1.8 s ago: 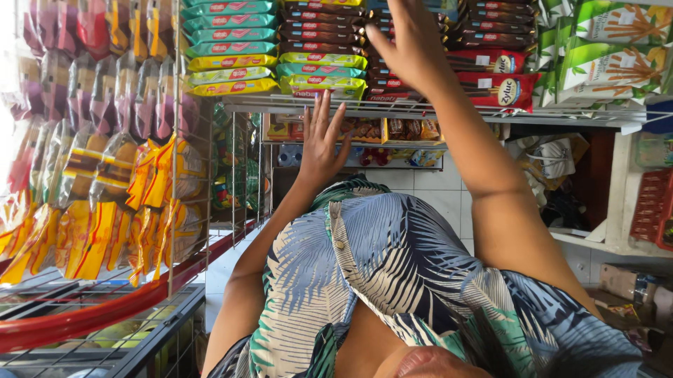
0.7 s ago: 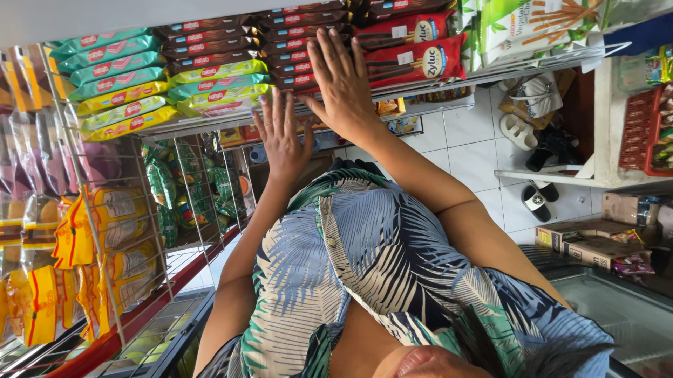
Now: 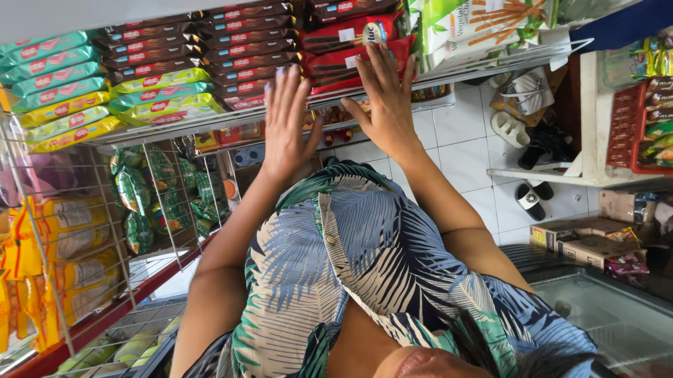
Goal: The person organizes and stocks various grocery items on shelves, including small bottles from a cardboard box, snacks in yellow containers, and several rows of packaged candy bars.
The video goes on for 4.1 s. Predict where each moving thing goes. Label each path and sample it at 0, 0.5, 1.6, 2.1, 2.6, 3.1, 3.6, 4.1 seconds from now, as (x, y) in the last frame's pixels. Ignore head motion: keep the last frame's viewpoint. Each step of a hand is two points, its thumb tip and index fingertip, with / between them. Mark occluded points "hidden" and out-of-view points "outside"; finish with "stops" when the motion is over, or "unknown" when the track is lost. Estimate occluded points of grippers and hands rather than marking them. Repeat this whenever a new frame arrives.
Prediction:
green and white vegetable cracker pack: (484, 23) (484, 23) outside outside (467, 4) (462, 22) stops
left hand: (316, 115)/(298, 77) (371, 52)/(356, 8) (433, 25)/outside (423, 33)/outside (433, 75)/(416, 12) (419, 84)/(402, 24) (354, 102)/(330, 59) (340, 109)/(323, 61)
right hand: (343, 100)/(359, 57) (350, 108)/(365, 59) (483, 9)/outside (481, 11)/outside (480, 39)/outside (475, 47)/(537, 3) (368, 121)/(365, 93) (344, 112)/(341, 68)

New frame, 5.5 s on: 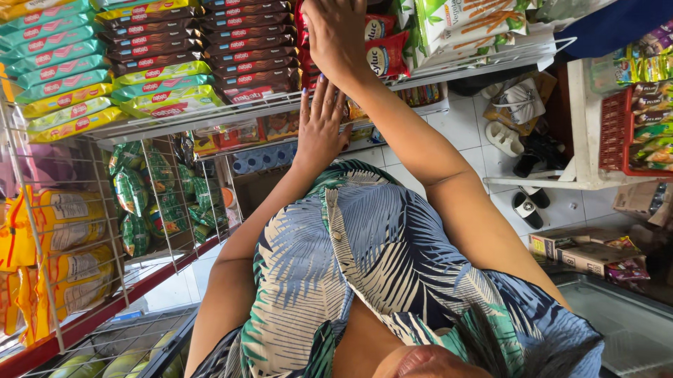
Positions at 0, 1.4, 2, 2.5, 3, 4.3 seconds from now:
red plastic basket of snack packets: (639, 128) hidden hidden hidden hidden (483, 129)
left hand: (349, 126)/(339, 86) (371, 151)/(354, 119) (387, 161)/(349, 132) (449, 232)/(435, 199) (453, 227)/(439, 202) (423, 158)/(417, 160)
right hand: (307, 14)/(307, 12) (352, 134)/(373, 99) (396, 190)/(406, 158) (484, 245)/(491, 221) (482, 251)/(492, 228) (474, 221)/(487, 202)

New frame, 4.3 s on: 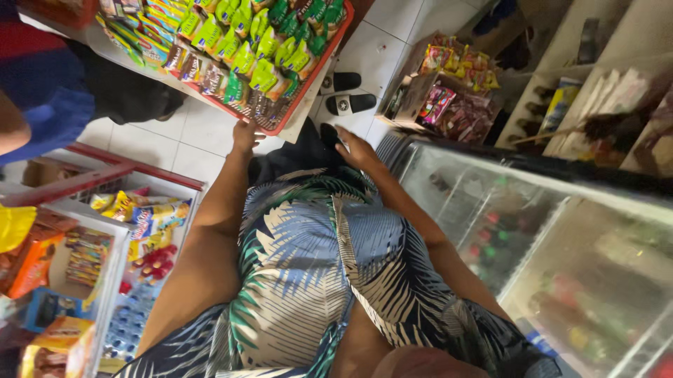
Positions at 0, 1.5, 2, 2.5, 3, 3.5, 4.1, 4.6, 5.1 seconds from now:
red plastic basket of snack packets: (258, 55) (241, 38) (242, 44) (233, 41) stops
dark green Pia snack packet: hidden (214, 77) (214, 77) (214, 77) (214, 77) (214, 77) (233, 92) (265, 58) (304, 32)
left hand: (255, 112)/(256, 117) (244, 111)/(237, 102) (242, 116)/(235, 111) (257, 107)/(221, 96) (305, 93)/(290, 58) (299, 103)/(279, 66) (254, 115)/(234, 98) (282, 87)/(267, 66) (295, 90)/(278, 62)
right hand: (334, 145)/(335, 120) (333, 22)/outside (341, 42)/(333, 16) (347, 49)/(338, 34) (290, 31)/(273, 12) (299, 38)/(284, 14) (323, 77)/(314, 56) (302, 77)/(293, 47) (317, 54)/(315, 31)

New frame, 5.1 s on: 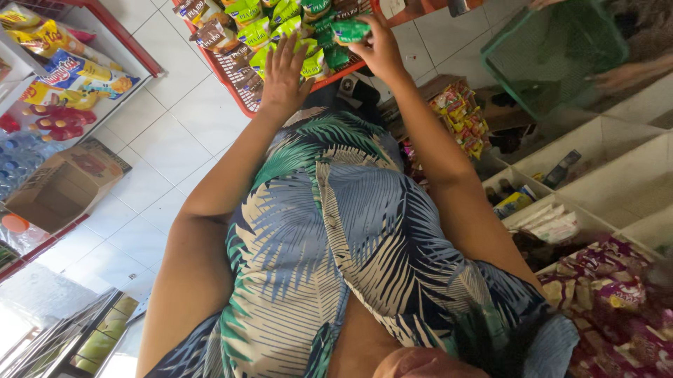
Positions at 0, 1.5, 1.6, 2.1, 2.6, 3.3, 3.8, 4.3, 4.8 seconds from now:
red plastic basket of snack packets: (284, 34) (284, 34) (284, 34) (284, 34) (284, 34) (303, 5) (294, 13) (274, 13) (289, 13)
dark green Pia snack packet: (350, 30) (317, 35) (317, 35) (317, 35) (313, 30) (331, 9) stops
left hand: (314, 81)/(306, 45) (276, 83)/(244, 62) (277, 83)/(246, 61) (274, 85)/(239, 66) (272, 82)/(241, 59) (239, 53)/(209, 38) (250, 54)/(233, 36) (244, 71)/(199, 43) (251, 79)/(214, 55)
right hand: (348, 46)/(355, 20) (315, 84)/(320, 67) (313, 84)/(319, 67) (321, 81)/(324, 57) (326, 50)/(330, 19) (358, 54)/(376, 40) (357, 51)/(389, 37) (353, 51)/(371, 20) (365, 56)/(368, 36)

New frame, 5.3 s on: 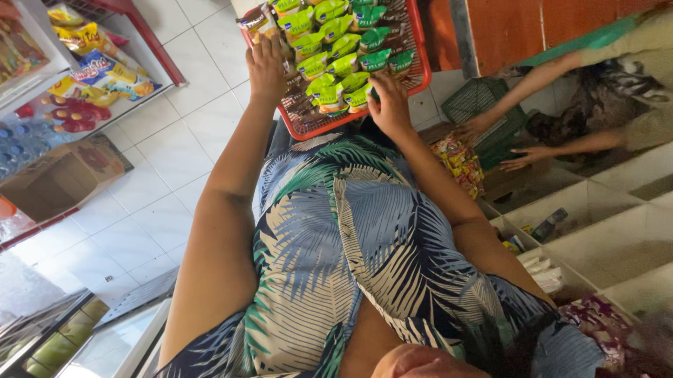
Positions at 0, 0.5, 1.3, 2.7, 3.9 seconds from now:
red plastic basket of snack packets: (336, 55) (336, 55) (336, 55) (314, 66) (315, 72)
brown Pia snack packet: (280, 55) (287, 48) (397, 16) outside hidden
brown Pia snack packet: (254, 21) (254, 21) (254, 21) (254, 21) (244, 48)
left hand: (285, 75)/(271, 34) (290, 77)/(265, 55) (323, 97)/(309, 74) (268, 123)/(256, 120) (246, 70)/(227, 33)
right hand: (370, 98)/(373, 79) (363, 94)/(370, 66) (371, 41)/(400, 12) (354, 4)/outside (374, 76)/(388, 50)

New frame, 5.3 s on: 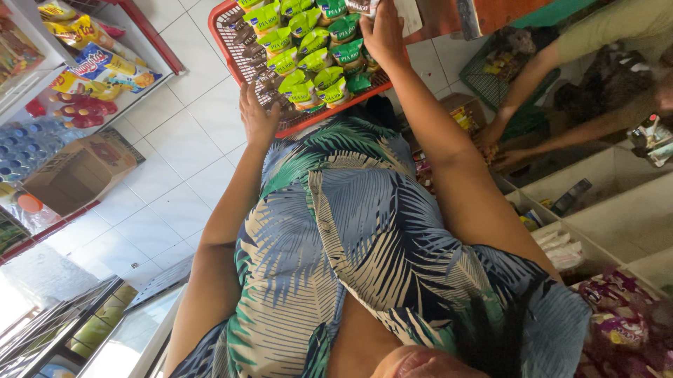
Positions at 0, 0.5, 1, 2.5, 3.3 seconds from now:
red plastic basket of snack packets: (310, 53) (312, 59) (308, 59) (299, 44) (306, 20)
brown Pia snack packet: (364, 6) (367, 17) (371, 27) (359, 8) (359, 8)
left hand: (277, 106)/(251, 82) (283, 111)/(258, 84) (284, 111)/(257, 84) (267, 89)/(225, 81) (291, 62)/(261, 34)

